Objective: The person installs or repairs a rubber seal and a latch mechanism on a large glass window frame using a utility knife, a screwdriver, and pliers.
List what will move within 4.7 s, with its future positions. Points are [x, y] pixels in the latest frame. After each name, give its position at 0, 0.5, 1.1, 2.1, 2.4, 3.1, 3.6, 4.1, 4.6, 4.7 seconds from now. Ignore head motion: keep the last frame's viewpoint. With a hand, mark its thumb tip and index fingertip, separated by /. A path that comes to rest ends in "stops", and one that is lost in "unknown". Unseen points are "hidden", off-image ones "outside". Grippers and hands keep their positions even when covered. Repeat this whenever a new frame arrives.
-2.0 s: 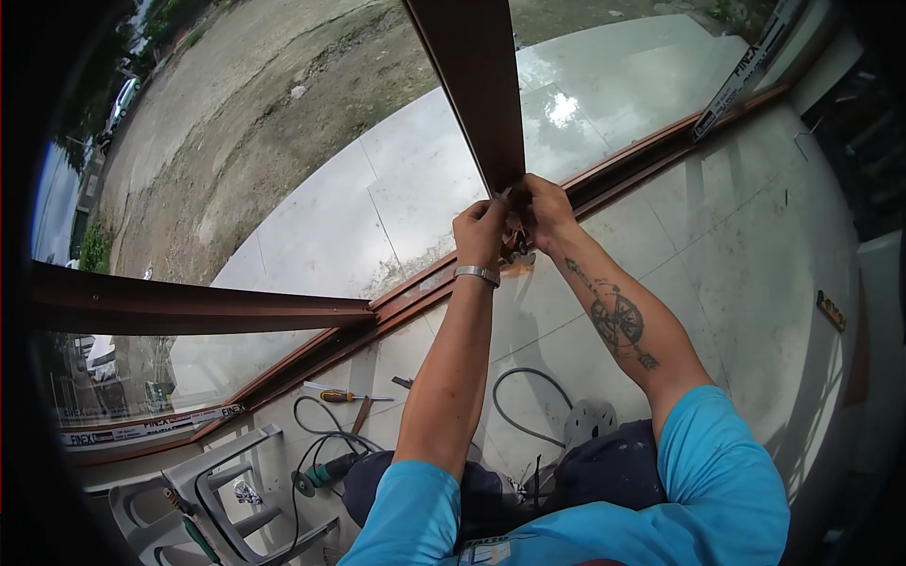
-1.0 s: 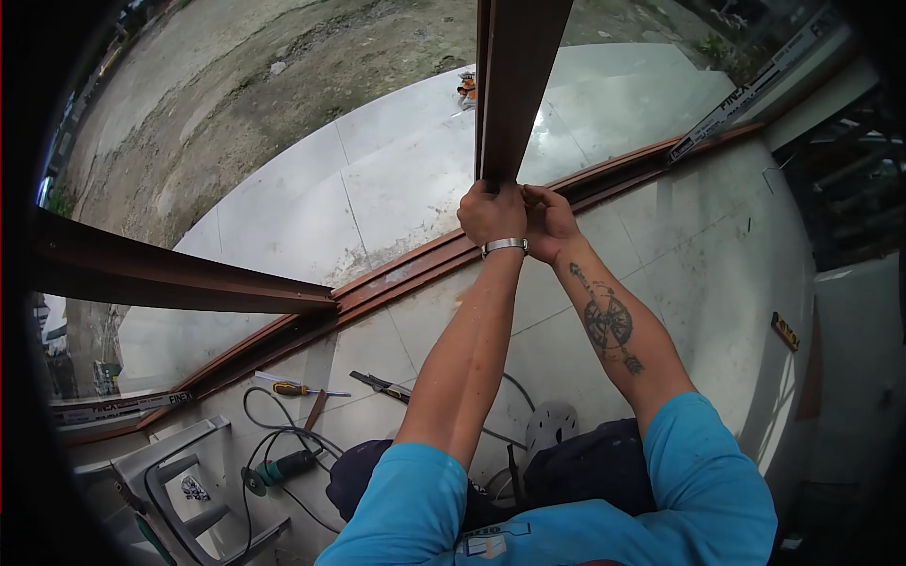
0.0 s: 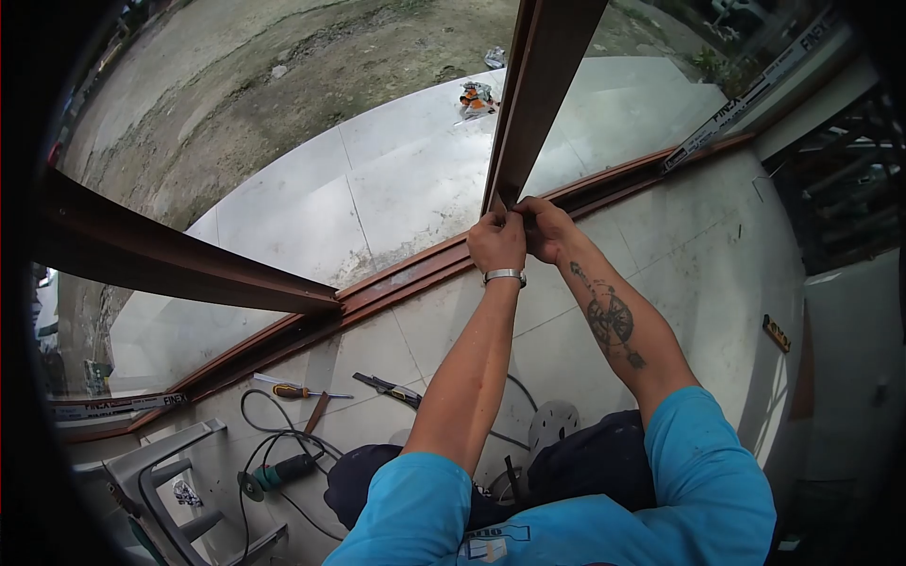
bundle of peeled protective tape: [518, 215] [514, 223] [522, 259] [513, 292] [510, 292] [507, 299] [518, 304] [526, 315] [518, 283] [514, 280]
left hand: [513, 212]/[506, 221] [514, 228]/[511, 236] [516, 267]/[521, 273] [509, 285]/[507, 282] [505, 287]/[503, 285] [500, 293]/[499, 289] [511, 310]/[511, 307] [519, 309]/[514, 300] [487, 264]/[490, 255] [478, 257]/[481, 247]
right hand: [518, 202]/[513, 205] [513, 206]/[513, 210] [525, 250]/[525, 254] [525, 332]/[533, 336] [524, 243]/[524, 251] [497, 226]/[499, 230] [507, 249]/[507, 253] [508, 270]/[512, 273] [499, 282]/[489, 277] [498, 268]/[486, 263]

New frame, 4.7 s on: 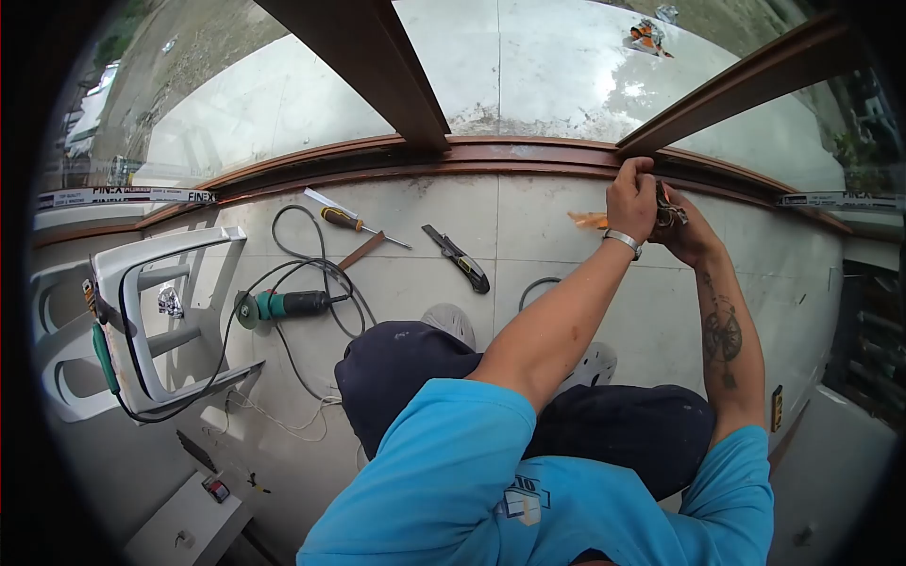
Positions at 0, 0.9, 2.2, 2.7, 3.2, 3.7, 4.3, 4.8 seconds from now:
bundle of peeled protective tape: [667, 209] [849, 267] hidden hidden hidden hidden hidden hidden
left hand: [649, 169]/[651, 162] [848, 205]/[818, 240] unknown
right hand: [660, 190]/[644, 179] [868, 220]/[858, 189] unknown

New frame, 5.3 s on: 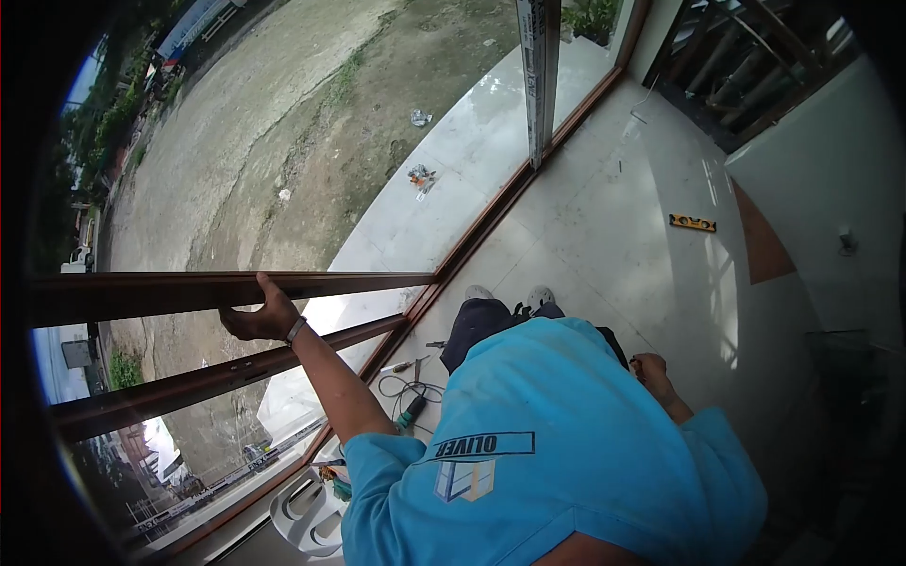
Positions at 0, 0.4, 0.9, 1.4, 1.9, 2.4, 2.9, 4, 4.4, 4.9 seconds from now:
bundle of peeled protective tape: [634, 366] [627, 300] [633, 341] [606, 299] [542, 194] [524, 174] [499, 239] [500, 373] [554, 298] [660, 186]
brown-framed sliding glass door: [361, 163] [341, 197] [344, 187] [361, 132] [338, 184] stops
left hand: [259, 272]/[218, 301] [240, 319]/[217, 337] [237, 317]/[219, 331] [276, 316]/[257, 332] [504, 250]/[498, 243] [505, 243]/[497, 240] [496, 259]/[493, 264] [516, 384]/[515, 383] [533, 307]/[536, 286] [627, 159]/[625, 157]
right hand: [637, 356]/[636, 359] [624, 295]/[631, 286] [629, 332]/[635, 325] [607, 284]/[607, 287] [542, 191]/[544, 195] [523, 175]/[523, 177] [503, 246]/[502, 252] [494, 364]/[478, 360] [566, 281]/[546, 290] [678, 173]/[665, 176]

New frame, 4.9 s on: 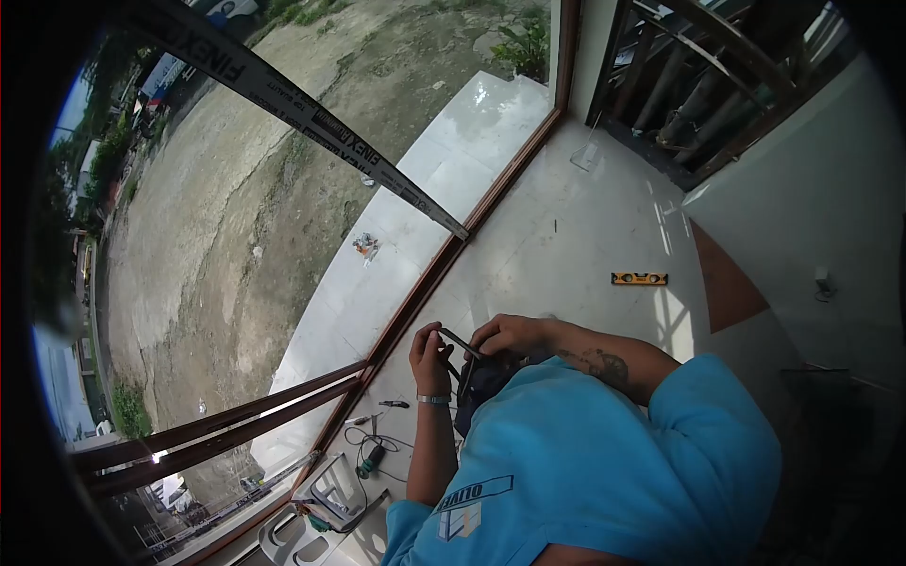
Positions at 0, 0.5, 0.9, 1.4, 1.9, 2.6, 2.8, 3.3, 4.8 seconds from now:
bundle of peeled protective tape: [464, 361] [503, 245] [544, 204] [580, 218] [575, 213] [617, 137] [657, 137] [682, 126] [624, 300]
left hand: [432, 331]/[439, 322] [495, 237]/[501, 244] [535, 205]/[540, 207] [472, 232]/[468, 239] [520, 211]/[517, 214] [627, 161]/[622, 161] [648, 151]/[643, 156] [638, 165]/[637, 177] [639, 291]/[643, 278]
right hand: [481, 350]/[467, 353] [505, 247]/[511, 243] [552, 199]/[556, 201] [585, 220]/[585, 212] [580, 212]/[581, 210] [615, 144]/[616, 147] [655, 146]/[655, 147] [686, 135]/[684, 133] [619, 303]/[611, 274]

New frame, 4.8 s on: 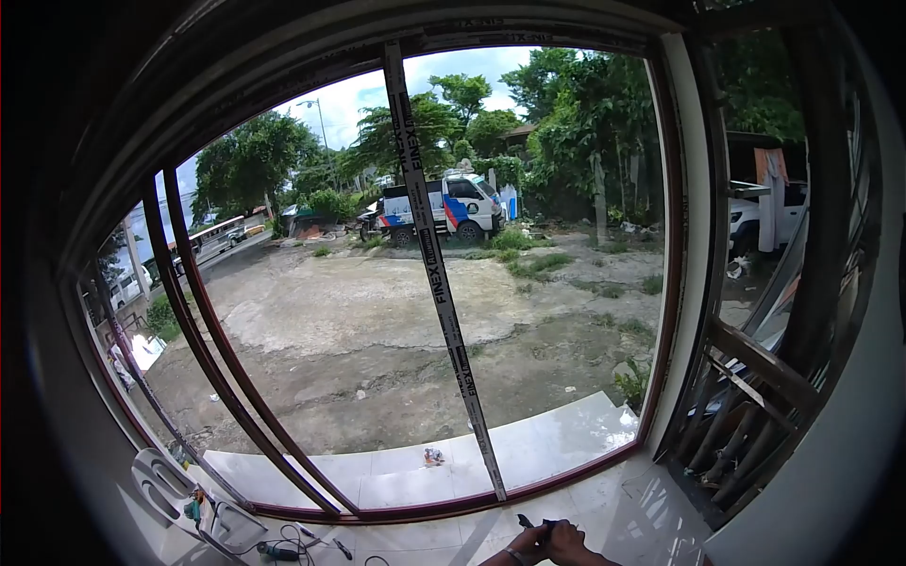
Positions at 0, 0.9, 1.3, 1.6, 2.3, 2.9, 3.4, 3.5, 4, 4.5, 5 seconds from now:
bundle of peeled protective tape: [542, 532] [443, 509] [545, 504] [587, 466] [595, 451] [599, 444] [610, 447] [603, 437] [574, 427] [592, 443] [487, 428]
brown-framed sliding glass door: [326, 304] [326, 304] [326, 304] [355, 337] [364, 337] [360, 361] [342, 355] [339, 355] [336, 369] [330, 358] [368, 386]
left hand: [550, 523]/[563, 524] [418, 511]/[423, 517] [432, 396]/[429, 391] [470, 352]/[447, 332] [470, 348]/[449, 331] [472, 349]/[450, 333] [473, 348]/[452, 330] [475, 346]/[453, 332] [471, 331]/[450, 331] [468, 332]/[451, 333] [458, 419]/[446, 418]
right hand: [539, 536]/[548, 519] [436, 520]/[440, 508] [533, 510]/[546, 500] [579, 472]/[590, 460] [588, 455]/[599, 446] [591, 448]/[601, 439] [604, 452]/[611, 443] [599, 442]/[605, 432] [570, 433]/[574, 423] [585, 448]/[592, 439] [487, 433]/[480, 419]

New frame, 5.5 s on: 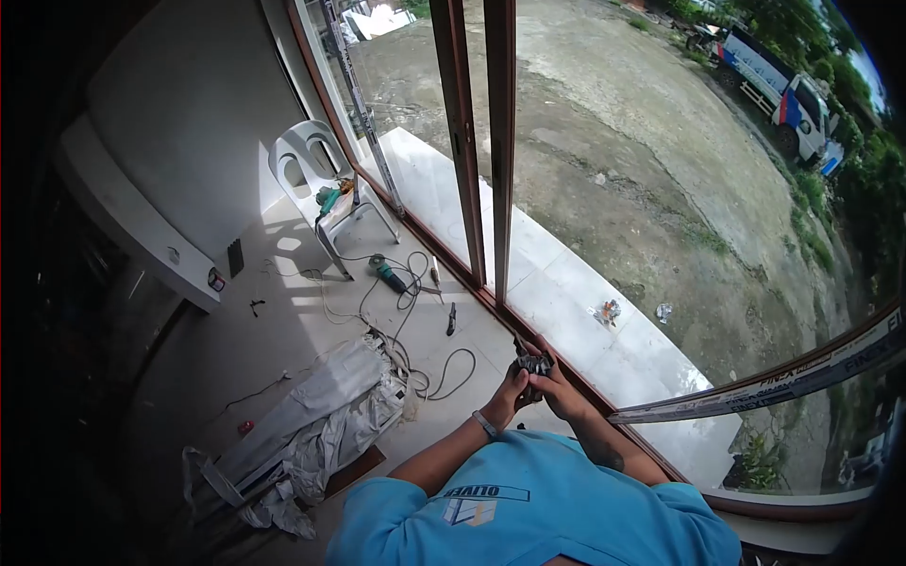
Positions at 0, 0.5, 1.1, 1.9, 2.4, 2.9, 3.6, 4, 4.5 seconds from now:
bundle of peeled protective tape: [532, 366] [405, 382] [378, 358] [383, 208] [425, 206] [454, 215] [528, 218] [586, 224] hidden
brown-framed sliding glass door: [651, 255] [651, 255] [651, 255] [651, 255] [649, 252] [678, 231] [674, 273] stops
left hand: [525, 373]/[537, 360] [418, 380]/[399, 384] [390, 351]/[383, 362] [386, 205]/[386, 217] [424, 206]/[424, 208] [447, 211]/[449, 212] [524, 208]/[525, 223] [442, 244]/[437, 246] [421, 273]/[420, 281]
right hand: [531, 377]/[539, 338] [485, 278]/[485, 265] [460, 158]/[477, 143] [447, 160]/[462, 143] [466, 169]/[503, 164] [489, 180]/[527, 181] [515, 213]/[537, 210] [572, 216]/[593, 227] [461, 196]/[468, 192]

